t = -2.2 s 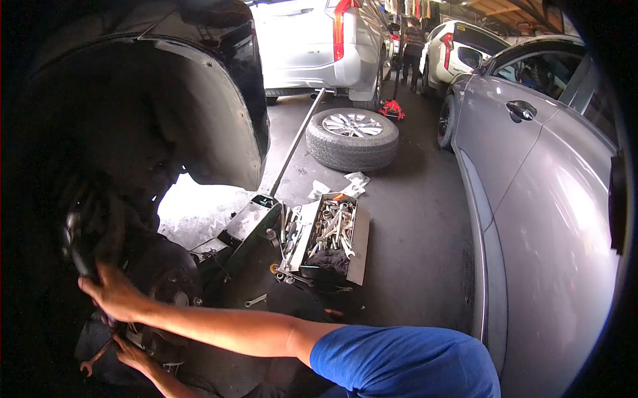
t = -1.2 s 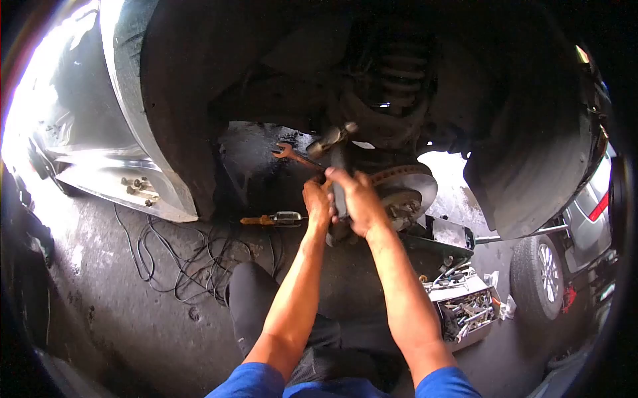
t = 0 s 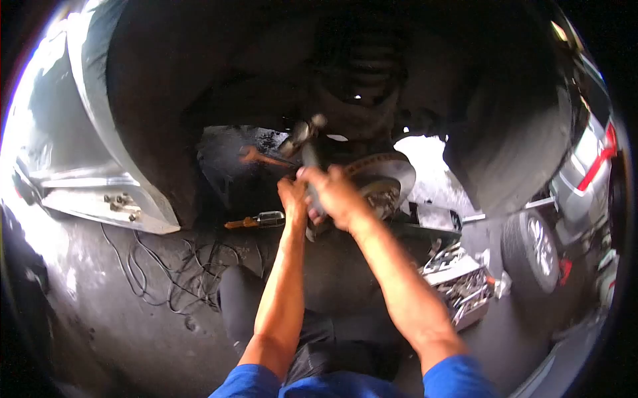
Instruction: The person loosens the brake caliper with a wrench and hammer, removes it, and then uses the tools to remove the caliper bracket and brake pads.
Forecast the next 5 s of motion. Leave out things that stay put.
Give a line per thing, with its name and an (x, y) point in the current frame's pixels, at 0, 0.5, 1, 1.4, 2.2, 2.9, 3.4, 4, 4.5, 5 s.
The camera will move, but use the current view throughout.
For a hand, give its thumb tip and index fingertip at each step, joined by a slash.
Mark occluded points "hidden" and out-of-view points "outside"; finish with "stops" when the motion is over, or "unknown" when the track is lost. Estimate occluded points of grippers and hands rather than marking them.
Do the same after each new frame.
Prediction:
ball-peen hammer with black handle: (309, 157) (378, 165) (381, 165) (381, 165) (313, 147) (317, 139) (402, 97) (389, 132) stops
rusty combination wrench: (271, 160) (272, 165) (287, 155) (269, 163) (273, 163) (269, 165) (271, 164) (269, 158) (298, 141) (289, 150)
right hand: (337, 141)/(338, 155) (380, 133)/(384, 136) (380, 136)/(380, 141) (380, 135)/(379, 142) (305, 157)/(308, 167) (309, 151)/(314, 169) (377, 108)/(369, 124) (378, 133)/(380, 137) (382, 136)/(380, 142) (383, 135)/(381, 144)

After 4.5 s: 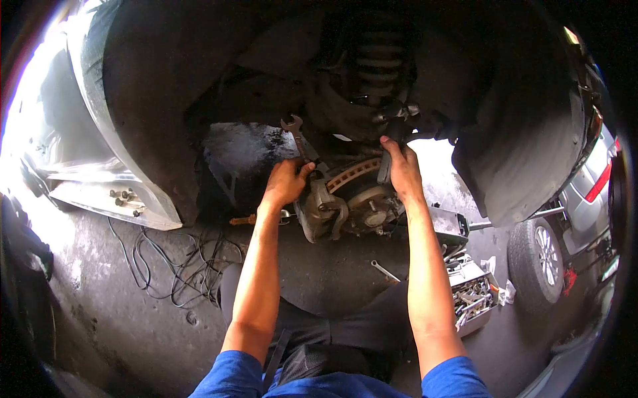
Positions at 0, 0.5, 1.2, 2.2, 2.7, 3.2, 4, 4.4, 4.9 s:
ball-peen hammer with black handle: (395, 137) (394, 135) (399, 136) (331, 154) (343, 154) (397, 124) (400, 139) (391, 137) (394, 137)
rusty combination wrench: (300, 142) (291, 151) (291, 149) (290, 150) (285, 150) (287, 152) (270, 215) (270, 215) (271, 221)
left hand: (312, 163)/(306, 164) (312, 162)/(305, 164) (309, 161)/(303, 164) (308, 163)/(303, 166) (308, 163)/(303, 167) (308, 163)/(302, 166) (287, 203)/(291, 202) (286, 204)/(295, 206) (285, 207)/(296, 211)
right hand: (386, 139)/(385, 145) (387, 139)/(385, 147) (392, 133)/(385, 135) (377, 145)/(366, 154) (346, 151)/(346, 162) (386, 128)/(385, 139) (398, 135)/(397, 130) (393, 133)/(389, 132) (394, 134)/(391, 131)

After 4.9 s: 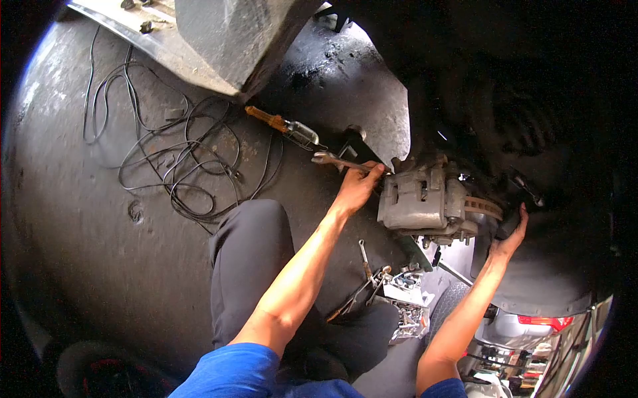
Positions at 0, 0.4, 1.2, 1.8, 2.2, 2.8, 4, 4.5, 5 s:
ball-peen hammer with black handle: (518, 206) (518, 204) (380, 185) (573, 217) (490, 173) (381, 179) (382, 311) hidden hidden
rusty combination wrench: (346, 163) (347, 167) (343, 167) (347, 168) (347, 169) (339, 168) (340, 224) (426, 343) (395, 365)
left hand: (382, 165)/(384, 176) (382, 167)/(384, 174) (361, 218)/(357, 208) (385, 171)/(390, 178) (386, 171)/(392, 176) (386, 174)/(391, 180) (351, 245)/(343, 230) (459, 285)/(461, 286) (488, 208)/(485, 183)
right hand: (524, 209)/(517, 197) (524, 209)/(518, 198) (365, 198)/(364, 201) (555, 215)/(536, 195) (463, 190)/(447, 199) (376, 192)/(375, 201) (379, 317)/(384, 318) (454, 334)/(443, 326) (398, 360)/(396, 361)

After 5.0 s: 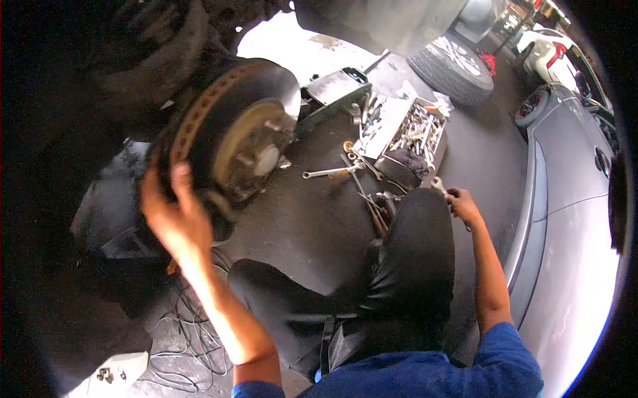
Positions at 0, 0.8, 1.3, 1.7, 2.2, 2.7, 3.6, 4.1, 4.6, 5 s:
rusty combination wrench: (451, 199) (374, 156) hidden hidden hidden hidden hidden hidden hidden hidden
brake rotor and hub assembly with caliper: (234, 144) (202, 200) (217, 190) (207, 202) (214, 197) (210, 191) (217, 166) (216, 166) (229, 133) (229, 134)
brake hose with metal fitting: hidden hidden (199, 114) (199, 114) (199, 114) (199, 114) (204, 117) (198, 122) (173, 97) (185, 99)
left hand: (180, 163)/(159, 154) (102, 195)/(117, 188) (112, 158)/(119, 165) (109, 155)/(119, 160) (117, 132)/(130, 140) (108, 149)/(113, 153) (107, 168)/(126, 167) (111, 168)/(127, 169) (134, 161)/(142, 172) (142, 142)/(143, 160)
right hand: (446, 195)/(447, 194) (377, 159)/(376, 158) (344, 127)/(343, 124) (315, 100)/(314, 100) (290, 105)/(287, 97) (305, 103)/(308, 99) (223, 99)/(208, 85) (217, 100)/(212, 87) (216, 65)/(207, 60) (223, 60)/(210, 62)

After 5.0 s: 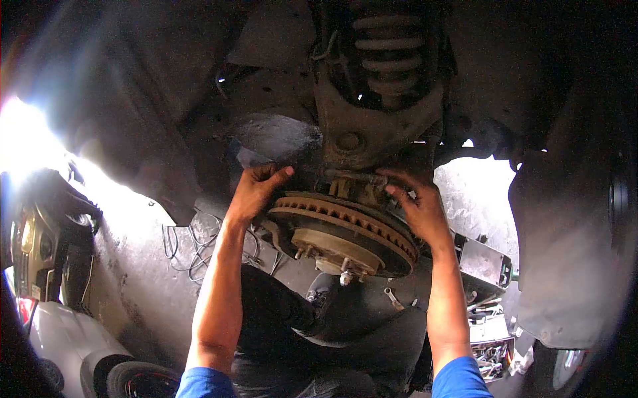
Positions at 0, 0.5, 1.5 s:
left hand: (291, 174)/(287, 178) (301, 177)/(308, 171) (313, 171)/(316, 171)

